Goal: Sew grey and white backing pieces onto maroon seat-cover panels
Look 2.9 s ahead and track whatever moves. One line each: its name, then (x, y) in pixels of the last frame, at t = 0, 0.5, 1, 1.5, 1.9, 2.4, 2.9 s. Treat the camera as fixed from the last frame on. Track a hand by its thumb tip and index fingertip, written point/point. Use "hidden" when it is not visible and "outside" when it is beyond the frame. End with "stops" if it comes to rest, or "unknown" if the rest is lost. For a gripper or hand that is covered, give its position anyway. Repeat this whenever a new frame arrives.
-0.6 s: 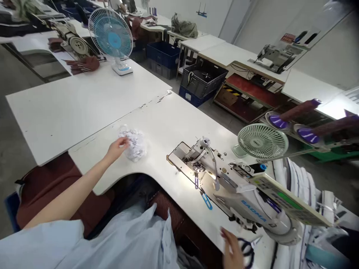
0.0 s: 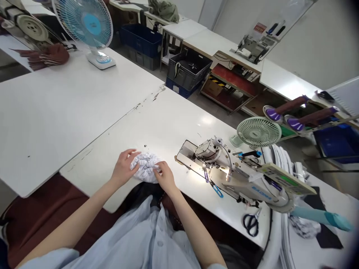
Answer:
clear bag of white labels: (146, 167) (153, 173) (157, 168) (161, 163) (162, 162) (162, 165) (160, 167)
left hand: (140, 163)/(143, 155) (141, 164)/(140, 163) (142, 158)/(141, 160) (148, 158)/(148, 153) (148, 163)/(151, 153) (146, 167)/(155, 155) (148, 163)/(155, 154)
right hand: (154, 170)/(152, 167) (170, 173)/(174, 171) (175, 170)/(174, 172) (180, 170)/(184, 163) (176, 171)/(176, 168) (178, 171)/(182, 165) (178, 164)/(174, 166)

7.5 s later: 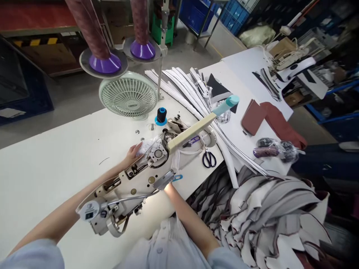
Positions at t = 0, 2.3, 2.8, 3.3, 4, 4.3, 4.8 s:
clear bag of black tabs with sticker: (268, 146) (268, 146) (268, 153) (320, 169) (210, 239) (193, 242) (165, 240)
left hand: (144, 154)/(141, 143) (178, 200)/(178, 187) unknown

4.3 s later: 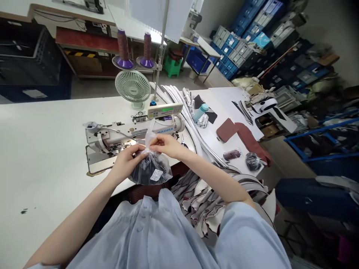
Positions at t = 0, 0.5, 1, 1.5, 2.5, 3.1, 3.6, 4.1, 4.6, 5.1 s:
clear bag of black tabs with sticker: (150, 167) (131, 170) (115, 179) (120, 176) (109, 178) (115, 177) (114, 177) (114, 176) (110, 176) (114, 171)
blue thread snips: (153, 155) (153, 155) (153, 155) (153, 155) (153, 155) (166, 149) (171, 147) (163, 119) (169, 118) (169, 118)
left hand: (148, 153)/(147, 153) (128, 161)/(126, 164) (104, 178)/(108, 176) (106, 175)/(105, 178) (91, 177)/(96, 171) (100, 177)/(98, 175) (88, 175)/(92, 172) (93, 177)/(95, 174) (89, 173)/(91, 171) (102, 171)/(103, 163)
right hand: (148, 150)/(153, 148) (130, 166)/(132, 157) (122, 175)/(120, 173) (135, 162)/(135, 156) (116, 177)/(119, 172) (167, 152)/(165, 148) (174, 147)/(171, 146) (166, 119)/(163, 119) (132, 166)/(122, 166) (111, 180)/(110, 178)

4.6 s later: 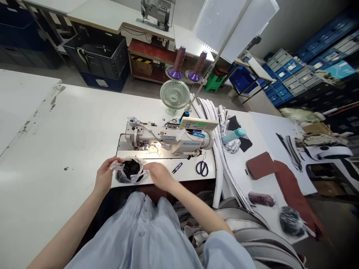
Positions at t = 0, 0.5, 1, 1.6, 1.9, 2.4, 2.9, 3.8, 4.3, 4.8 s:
clear bag of black tabs with sticker: (130, 171) (133, 167) (129, 170) (132, 173) (133, 174) (136, 172) (136, 174) (138, 174) (137, 176) (137, 177)
handful of small black tabs: hidden hidden hidden (128, 165) (135, 161) (167, 157) (166, 156) (166, 153) stops
left hand: (117, 162)/(118, 160) (127, 164)/(129, 157) (122, 163)/(126, 158) (124, 164)/(129, 156) (124, 164)/(128, 154) (123, 165)/(128, 156) (124, 167)/(129, 158) (127, 166)/(131, 159) (133, 166)/(136, 161) (131, 166)/(134, 160)
right hand: (151, 170)/(143, 167) (128, 173)/(128, 171) (129, 177)/(127, 164) (131, 173)/(130, 164) (135, 170)/(139, 161) (164, 160)/(166, 154) unknown

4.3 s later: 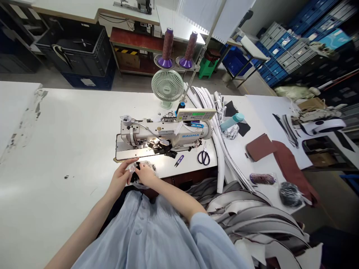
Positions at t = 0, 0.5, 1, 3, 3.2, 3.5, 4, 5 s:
clear bag of black fabric pieces: (290, 194) (290, 194) (290, 194) (290, 194) (298, 199) (292, 199) (302, 205) (147, 181)
handful of small black tabs: hidden (137, 168) (156, 148) hidden hidden hidden hidden (155, 148)
left hand: (134, 167)/(136, 161) (132, 167)/(134, 160) (129, 169)/(135, 159) (200, 181)/(207, 182) unknown
right hand: (139, 181)/(136, 171) (136, 169)/(135, 171) (161, 144)/(161, 143) (286, 181)/(281, 176) (299, 203)/(302, 204) (291, 198)/(298, 202) (316, 205)/(316, 207) (145, 183)/(142, 182)

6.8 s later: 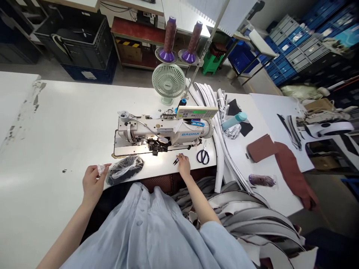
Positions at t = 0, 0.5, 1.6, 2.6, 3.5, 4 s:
clear bag of black fabric pieces: (125, 170) (124, 168) (128, 169) (128, 171) (134, 168) (140, 168)
purple thread snips: (177, 161) (190, 158) (190, 158) (190, 158) (190, 158) hidden
handful of black fabric pieces: hidden hidden hidden hidden (147, 158) (186, 158)
left hand: (108, 168)/(110, 164) (114, 167)/(114, 159) (117, 171)/(119, 160) (122, 166)/(123, 156) (126, 161)/(126, 152) (127, 161)/(126, 152)
right hand: (181, 162)/(176, 156) (156, 164)/(151, 158) (131, 180)/(124, 164) unknown

